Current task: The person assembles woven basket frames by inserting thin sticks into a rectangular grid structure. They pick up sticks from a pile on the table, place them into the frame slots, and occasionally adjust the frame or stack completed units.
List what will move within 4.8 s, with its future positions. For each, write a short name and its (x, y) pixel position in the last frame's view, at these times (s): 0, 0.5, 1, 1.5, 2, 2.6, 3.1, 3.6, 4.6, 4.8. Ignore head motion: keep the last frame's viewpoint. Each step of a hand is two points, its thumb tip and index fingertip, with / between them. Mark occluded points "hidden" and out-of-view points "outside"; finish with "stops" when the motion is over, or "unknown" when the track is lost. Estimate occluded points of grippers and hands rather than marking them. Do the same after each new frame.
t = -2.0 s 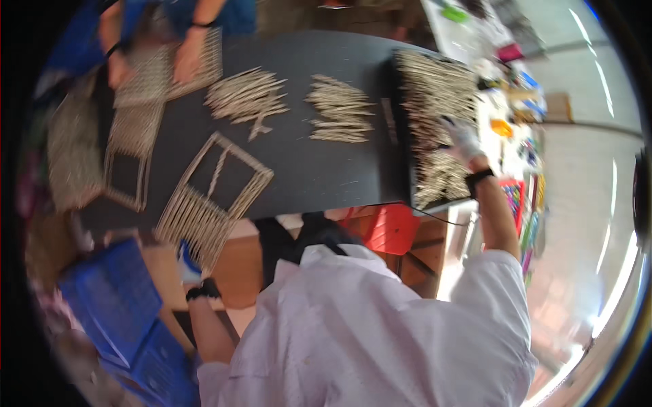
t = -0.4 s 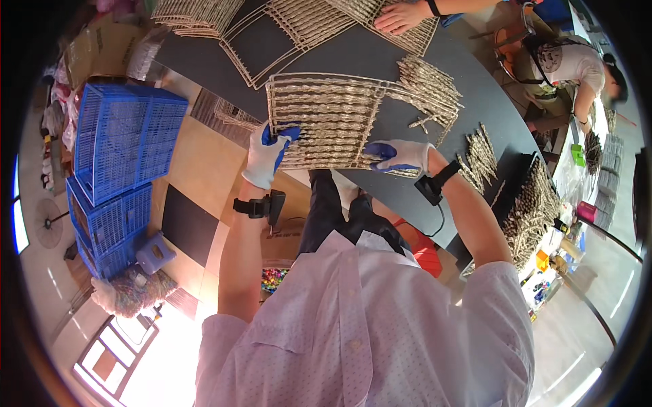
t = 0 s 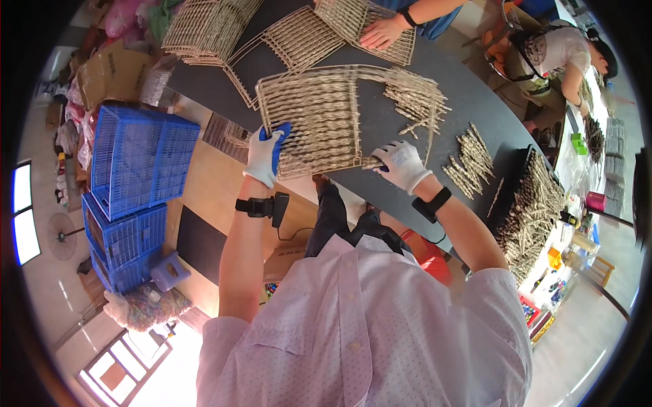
rectangular wire frame with woven sticks: (341, 122) (347, 122) (336, 142) (362, 142) (372, 137) (374, 145) (320, 112) (312, 134) (300, 146) (309, 142)
small handful of twisted sticks: (373, 162) (410, 160) (467, 159) hidden hidden hidden hidden hidden hidden hidden
few twisted sticks: hidden hidden hidden hidden hidden (424, 99) (424, 168) (452, 172) hidden hidden
small pile of twisted sticks: (470, 162) (470, 162) (470, 162) (470, 162) (470, 162) (470, 162) (470, 162) (470, 162) (469, 142) (467, 139)
left hand: (282, 131)/(284, 120) (276, 132)/(280, 119) (271, 147)/(275, 139) (300, 144)/(304, 130) (309, 154)/(311, 138) (310, 138)/(315, 129) (246, 137)/(245, 118) (238, 162)/(236, 145) (234, 177)/(233, 161) (244, 169)/(244, 153)
right hand: (380, 172)/(375, 154) (407, 159)/(402, 147) (465, 160)/(476, 150) (428, 140)/(413, 133) (423, 110)/(421, 106) (425, 99)/(423, 96) (421, 182)/(416, 184) (461, 176)/(461, 177) (461, 162)/(480, 134) (458, 158)/(479, 134)

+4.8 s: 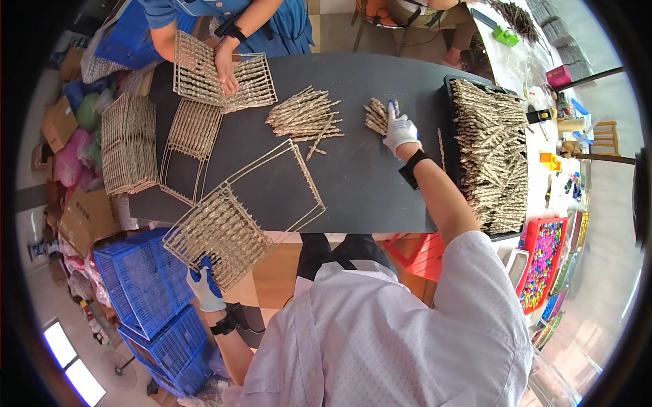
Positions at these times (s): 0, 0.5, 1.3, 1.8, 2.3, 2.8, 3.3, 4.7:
rectangular wire frame with woven sticks: (242, 214) (241, 215) (259, 193) (262, 201) (256, 201) (246, 204) (245, 206) (254, 205)
small pile of twisted sticks: (381, 117) (388, 114) (520, 133) (511, 136) hidden hidden hidden hidden
pair of twisted sticks: hidden hidden (383, 145) (383, 145) (383, 145) (383, 145) (371, 147) (498, 173)
single twisted stick: (441, 149) (441, 149) (441, 149) (441, 149) (441, 149) (437, 142) (391, 134) hidden
left hand: (206, 262)/(199, 251) (206, 260)/(198, 248) (204, 244)/(197, 230) (211, 250)/(204, 235) (208, 248)/(200, 234) (204, 255)/(197, 243) (206, 256)/(199, 244) (205, 251)/(199, 237)
right hand: (387, 138)/(392, 103) (386, 136)/(404, 104) (519, 128)/(510, 125) (520, 135)/(515, 135) (522, 157)/(519, 159) (417, 153)/(434, 141) (370, 138)/(389, 130) (502, 160)/(503, 164)

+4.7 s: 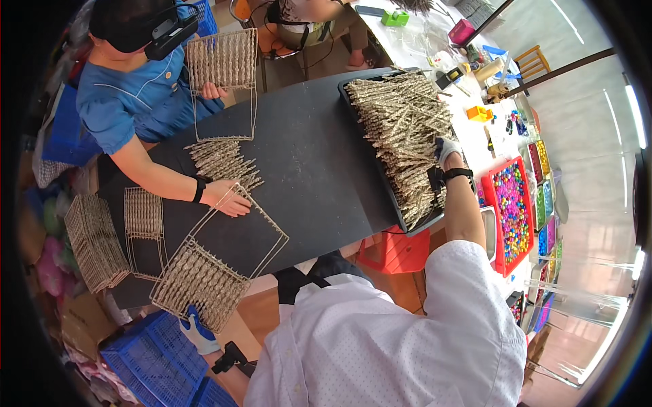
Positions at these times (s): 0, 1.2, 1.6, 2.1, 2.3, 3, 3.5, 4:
rectangular wire frame with woven sticks: (219, 259) (202, 260) (210, 252) (244, 236) (245, 225) (244, 223) (248, 230) (245, 231)
left hand: (191, 310)/(183, 300) (179, 245)/(176, 227) (194, 264)/(186, 257) (233, 233)/(229, 230) (240, 223)/(232, 220) (261, 221)/(237, 216) (249, 219)/(234, 216) (262, 228)/(240, 232)
right hand: (438, 135)/(440, 138) (222, 251)/(210, 235) (260, 238)/(252, 232) (270, 200)/(274, 194) (277, 190)/(283, 179) (244, 172)/(254, 168) (269, 182)/(274, 167) (256, 217)/(246, 203)

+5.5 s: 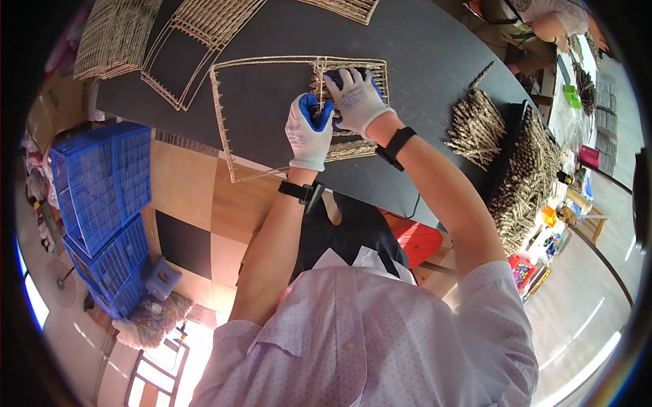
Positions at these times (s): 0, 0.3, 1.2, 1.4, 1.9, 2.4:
thick bundle of twisted sticks: (357, 100) (344, 93) (347, 92) (383, 67) (466, 163) (451, 151)
left hand: (330, 107)/(309, 95) (324, 106)/(302, 95) (310, 109)/(297, 95) (316, 111)/(297, 96) stops
right hand: (339, 114)/(329, 75) (337, 110)/(321, 78) (349, 108)/(344, 75) (370, 81)/(386, 53) (458, 171)/(471, 148) (440, 157)/(454, 130)

